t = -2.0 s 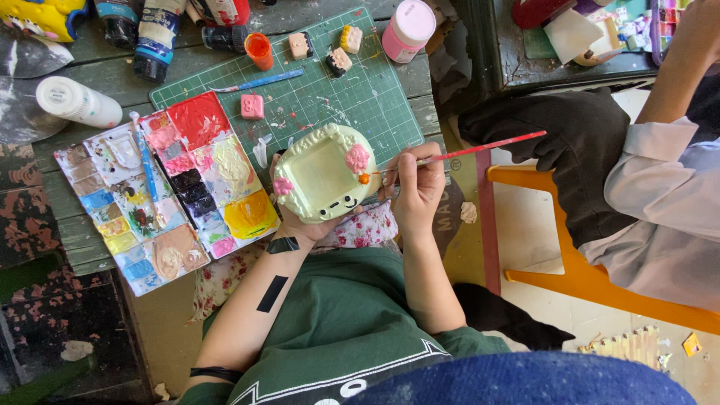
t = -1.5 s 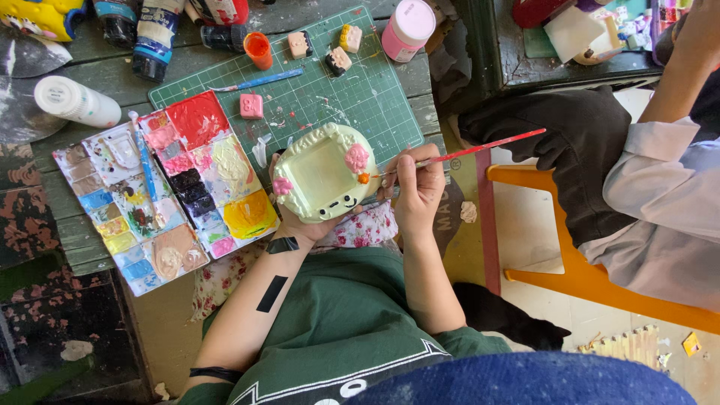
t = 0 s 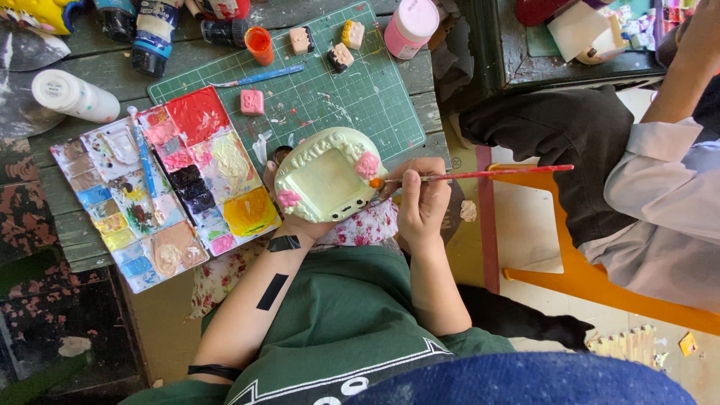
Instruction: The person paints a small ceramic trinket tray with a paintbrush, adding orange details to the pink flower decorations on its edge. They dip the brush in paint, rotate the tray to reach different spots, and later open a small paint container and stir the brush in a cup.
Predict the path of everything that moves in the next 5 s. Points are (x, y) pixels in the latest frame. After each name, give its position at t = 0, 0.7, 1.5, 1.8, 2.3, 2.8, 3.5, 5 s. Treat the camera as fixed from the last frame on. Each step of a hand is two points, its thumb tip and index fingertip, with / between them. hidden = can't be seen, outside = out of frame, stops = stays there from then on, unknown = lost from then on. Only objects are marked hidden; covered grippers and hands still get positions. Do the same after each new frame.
pale green ceramic trinket tray: (327, 174) (329, 173) (331, 166) (334, 162) (342, 157) (354, 154) (369, 158) (359, 157)
red paintbrush: (478, 173) (480, 173) (459, 208) (458, 204) (441, 210) (420, 201) (422, 220) (464, 189)
left hand: (278, 160)/(332, 142) (266, 164)/(329, 139) (259, 161)/(327, 131) (265, 158)/(334, 132) (281, 149)/(340, 129) (308, 146)/(351, 133) (336, 166)/(347, 130) (296, 174)/(288, 126)
right hand: (411, 172)/(408, 172) (413, 170)/(411, 170) (413, 188)/(422, 184) (417, 182)/(426, 180) (434, 176)/(428, 163) (407, 179)/(413, 170) (407, 199)/(419, 185) (458, 168)/(464, 155)

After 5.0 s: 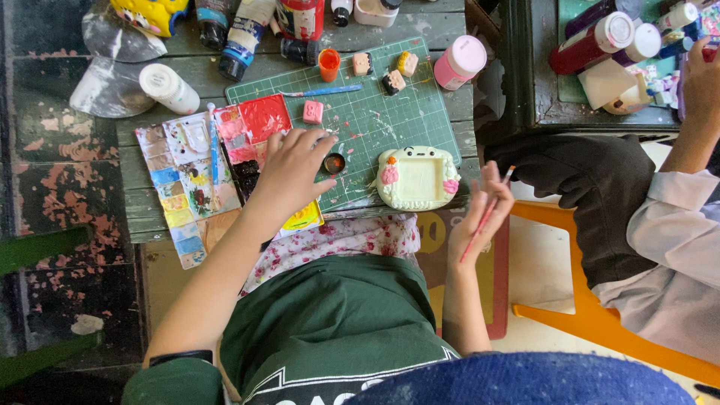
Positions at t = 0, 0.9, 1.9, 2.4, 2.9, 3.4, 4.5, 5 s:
red paintbrush: (487, 215) (466, 218) (458, 221) (503, 193) (516, 163) (501, 146) (514, 186) (507, 201)
black lid of orange paint jar: (333, 163) (299, 195) (230, 201) (218, 90) (225, 63) (220, 52) (321, 78) (320, 72)
left hand: (332, 182)/(333, 138) (305, 208)/(295, 168) (243, 208)/(204, 189) (226, 117)/(205, 73) (249, 90)/(220, 59) (234, 84)/(209, 32) (330, 94)/(321, 65) (322, 93)/(327, 68)
right hand: (483, 195)/(490, 183) (464, 198)/(471, 184) (456, 202)/(466, 183) (499, 167)/(491, 150) (500, 148)/(502, 150) (489, 132)/(485, 126) (507, 168)/(501, 155) (498, 186)/(499, 167)

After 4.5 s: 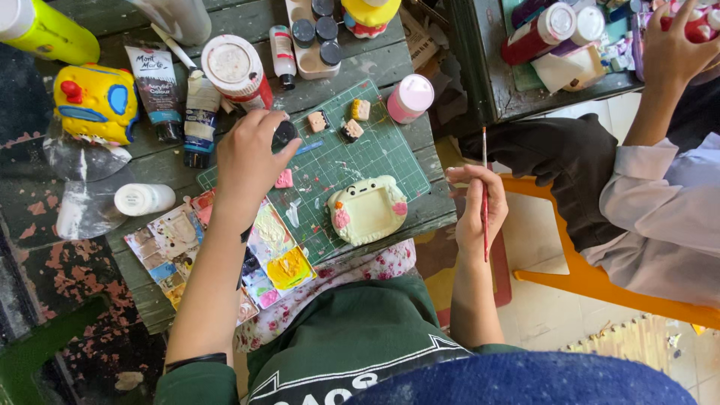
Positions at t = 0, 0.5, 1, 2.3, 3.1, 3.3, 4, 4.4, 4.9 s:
red paintbrush: (485, 196) (482, 210) (483, 214) (423, 199) (416, 200) (418, 202) (422, 197) (374, 193) (361, 189)
small orange paint jar: hidden hidden hidden (382, 199) (381, 197) (390, 193) (392, 197) (348, 193) (341, 194)
black lid of orange paint jar: (283, 134) (280, 126) (274, 133) (361, 206) (363, 213) (378, 222) (380, 228) (333, 220) (324, 221)
left hand: (296, 142)/(281, 118) (288, 141)/(287, 117) (285, 140)/(272, 119) (373, 225)/(357, 197) (375, 233)/(363, 196) (374, 230)/(386, 212) (381, 244)/(378, 213) (350, 231)/(334, 198) (336, 232)/(319, 205)
right hand: (476, 179)/(468, 168) (471, 197)/(469, 179) (472, 198)/(470, 180) (394, 194)/(408, 195) (396, 182)/(399, 191) (401, 173)/(398, 187) (397, 169)/(396, 184) (351, 174)/(355, 186) (338, 181)/(344, 185)

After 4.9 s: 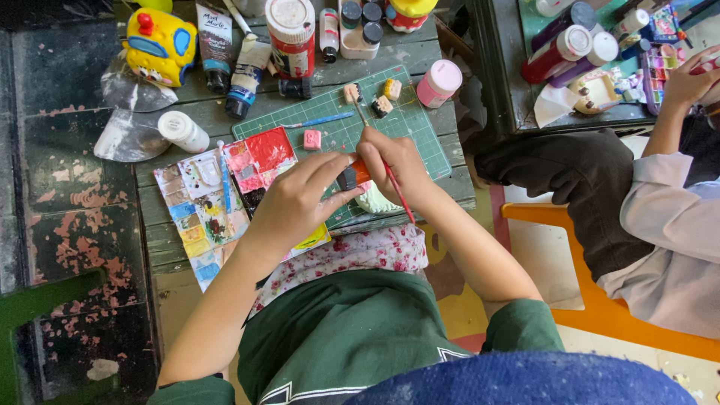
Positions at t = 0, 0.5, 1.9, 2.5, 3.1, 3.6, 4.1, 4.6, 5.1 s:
red paintbrush: (384, 161) (509, 188) (475, 184) (396, 194) (398, 194) (472, 185) (526, 216) (494, 125) outside
small orange paint jar: (361, 172) (229, 145) (224, 124) hidden hidden hidden (211, 108) stops
black lid of orange paint jar: (347, 178) (217, 146) (215, 118) (215, 112) (207, 107) (207, 99) (204, 99) stops
left hand: (356, 193)/(344, 159) (231, 157)/(222, 119) (214, 130)/(206, 114) (221, 123)/(205, 105) (212, 117)/(193, 98) (210, 115)/(196, 98) (226, 123)/(205, 99) (250, 142)/(244, 141) (220, 150)/(209, 135)
right hand: (362, 148)/(367, 156) (511, 176)/(505, 159) (465, 172)/(461, 168) (387, 193)/(381, 185) (397, 202)/(394, 195) (439, 170)/(463, 182) (528, 201)/(511, 183) (494, 115)/(486, 111) outside

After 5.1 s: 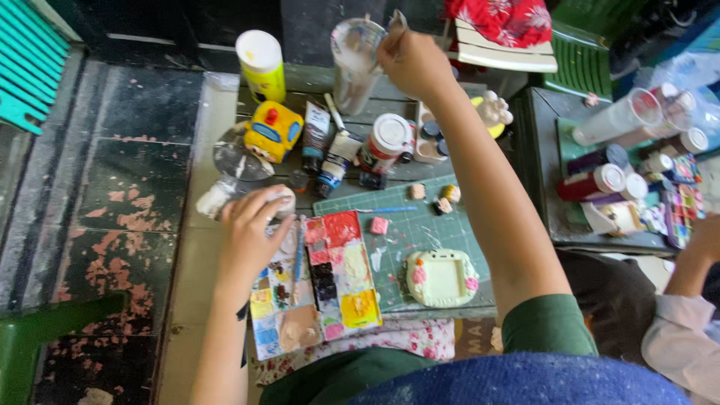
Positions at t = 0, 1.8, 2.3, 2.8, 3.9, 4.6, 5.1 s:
red paintbrush: (395, 39) hidden hidden (367, 70) (367, 70) hidden hidden
small blue paint jar: hidden hidden hidden hidden (447, 132) (424, 208) (394, 267)
black lid of blue paint jar: (446, 131) (446, 131) (446, 131) (446, 131) (463, 121) (439, 189) (413, 254)
left hand: (289, 217)/(284, 204) (268, 219)/(266, 209) (267, 220)/(264, 211) (271, 220)/(270, 208) (272, 219)/(271, 208) (282, 234)/(280, 215) (395, 276)/(390, 262)

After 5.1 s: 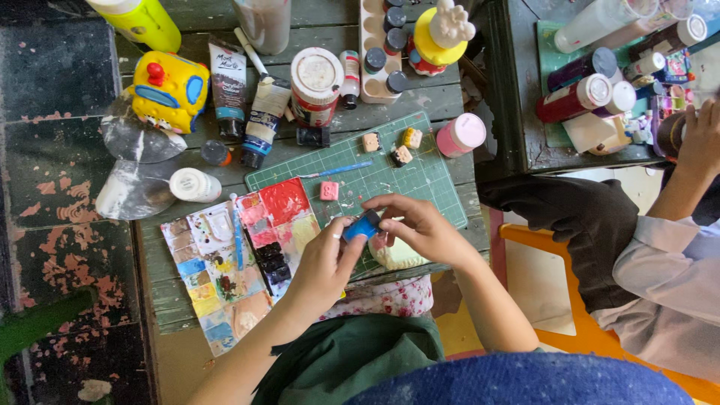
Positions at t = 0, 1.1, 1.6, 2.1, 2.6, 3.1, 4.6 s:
small blue paint jar: (359, 231) (372, 199) (372, 215) (369, 203) (360, 208) (364, 206) (293, 206)
black lid of blue paint jar: (371, 219) (386, 184) (390, 202) (413, 163) (396, 181) stops
left hand: (360, 241)/(354, 224) (379, 209)/(369, 182) (371, 210)/(382, 228) (367, 218)/(364, 193) (359, 220)/(360, 194) (357, 222)/(365, 188) (306, 218)/(277, 183)
right hand: (382, 224)/(368, 208) (374, 185)/(386, 176) (401, 215)/(388, 202) (410, 181)/(407, 153) (403, 195)/(395, 173) (405, 196)/(399, 177) outside

